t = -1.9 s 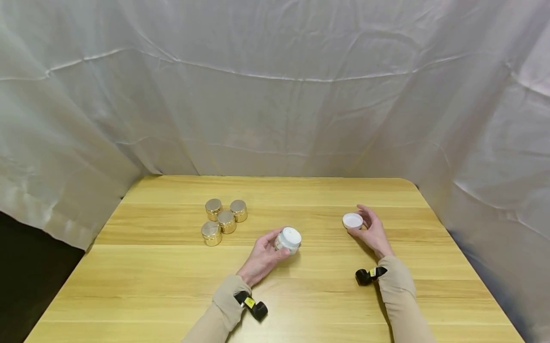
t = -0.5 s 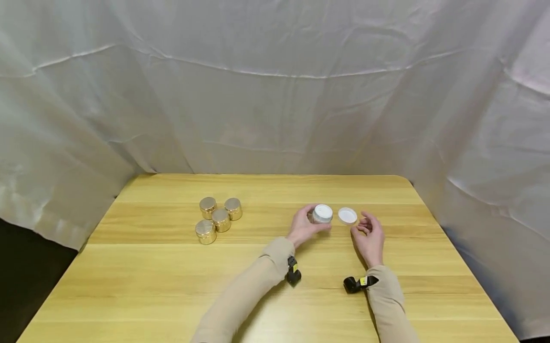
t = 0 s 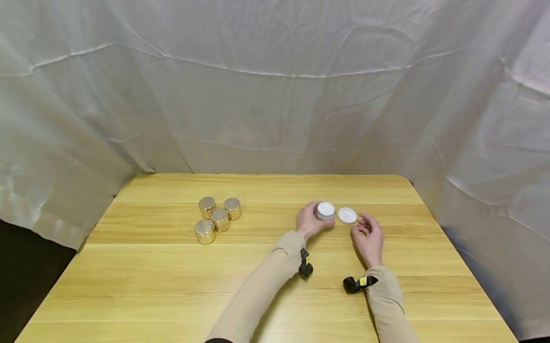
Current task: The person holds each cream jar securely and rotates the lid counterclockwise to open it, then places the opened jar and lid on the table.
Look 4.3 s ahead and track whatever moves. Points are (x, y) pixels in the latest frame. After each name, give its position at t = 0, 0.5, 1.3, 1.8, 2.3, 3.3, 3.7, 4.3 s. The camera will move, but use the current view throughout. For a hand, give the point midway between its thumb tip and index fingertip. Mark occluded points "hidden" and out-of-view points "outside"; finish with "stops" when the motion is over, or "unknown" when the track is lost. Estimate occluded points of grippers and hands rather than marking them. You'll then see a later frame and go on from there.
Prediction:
small gold cream jar: (233, 212) (233, 212) (233, 212) (233, 212) (233, 212) (239, 207) (247, 211) (264, 216)
small gold lid with white lining: (231, 204) (231, 204) (231, 204) (231, 204) (231, 204) (240, 200) (246, 204) (262, 207)
left hand: (330, 213) (331, 214) (307, 214) (257, 201) (239, 207) (245, 204) (254, 207) (268, 215)

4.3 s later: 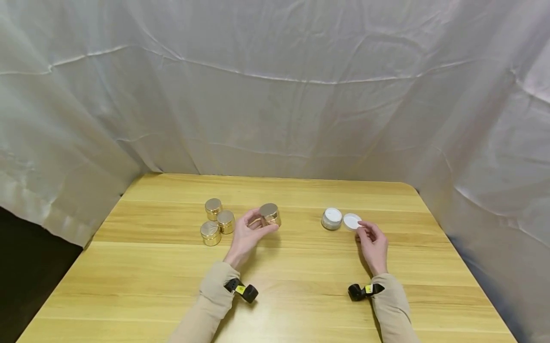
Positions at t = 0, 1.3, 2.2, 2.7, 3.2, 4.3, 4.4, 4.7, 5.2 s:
small gold cream jar: (271, 219) (282, 232) (284, 235) stops
small gold lid with white lining: (269, 211) (287, 225) (292, 229) stops
left hand: (274, 219) (281, 223) (281, 227) (282, 229) stops
right hand: (359, 225) (305, 214) (285, 228) (285, 231) stops

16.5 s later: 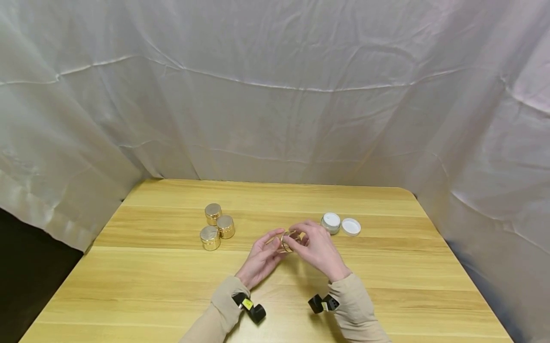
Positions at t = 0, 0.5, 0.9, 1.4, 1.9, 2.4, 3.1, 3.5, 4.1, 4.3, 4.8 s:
small gold lid with white lining: (292, 239) (292, 239) (292, 239) (292, 240) (291, 240) (293, 242) (301, 236) (305, 232) (306, 232) (306, 231) (305, 226)
right hand: (288, 236) (287, 234) (286, 240) (286, 239) (287, 243) (290, 244) (301, 237) (304, 232) (308, 229) (308, 228) (307, 224)

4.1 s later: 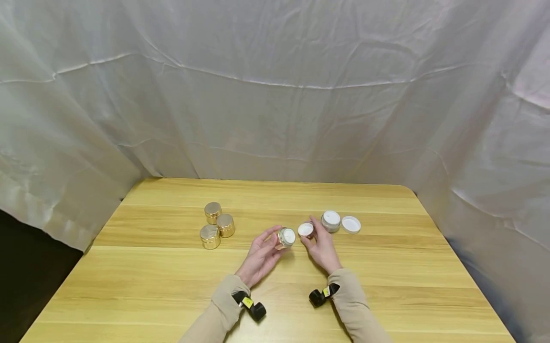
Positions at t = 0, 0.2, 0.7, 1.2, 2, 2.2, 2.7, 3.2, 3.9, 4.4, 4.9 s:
small gold cream jar: (285, 238) (285, 235) (285, 236) (285, 236) (284, 234) (283, 234) (279, 234) (284, 230) (287, 221) stops
left hand: (280, 232) (280, 231) (280, 231) (279, 230) (279, 231) (279, 231) (285, 235) (289, 229) (291, 221) (282, 225) (284, 233)
right hand: (308, 228) (308, 226) (307, 222) (307, 222) (306, 224) (307, 225) (306, 232) (304, 237) stops

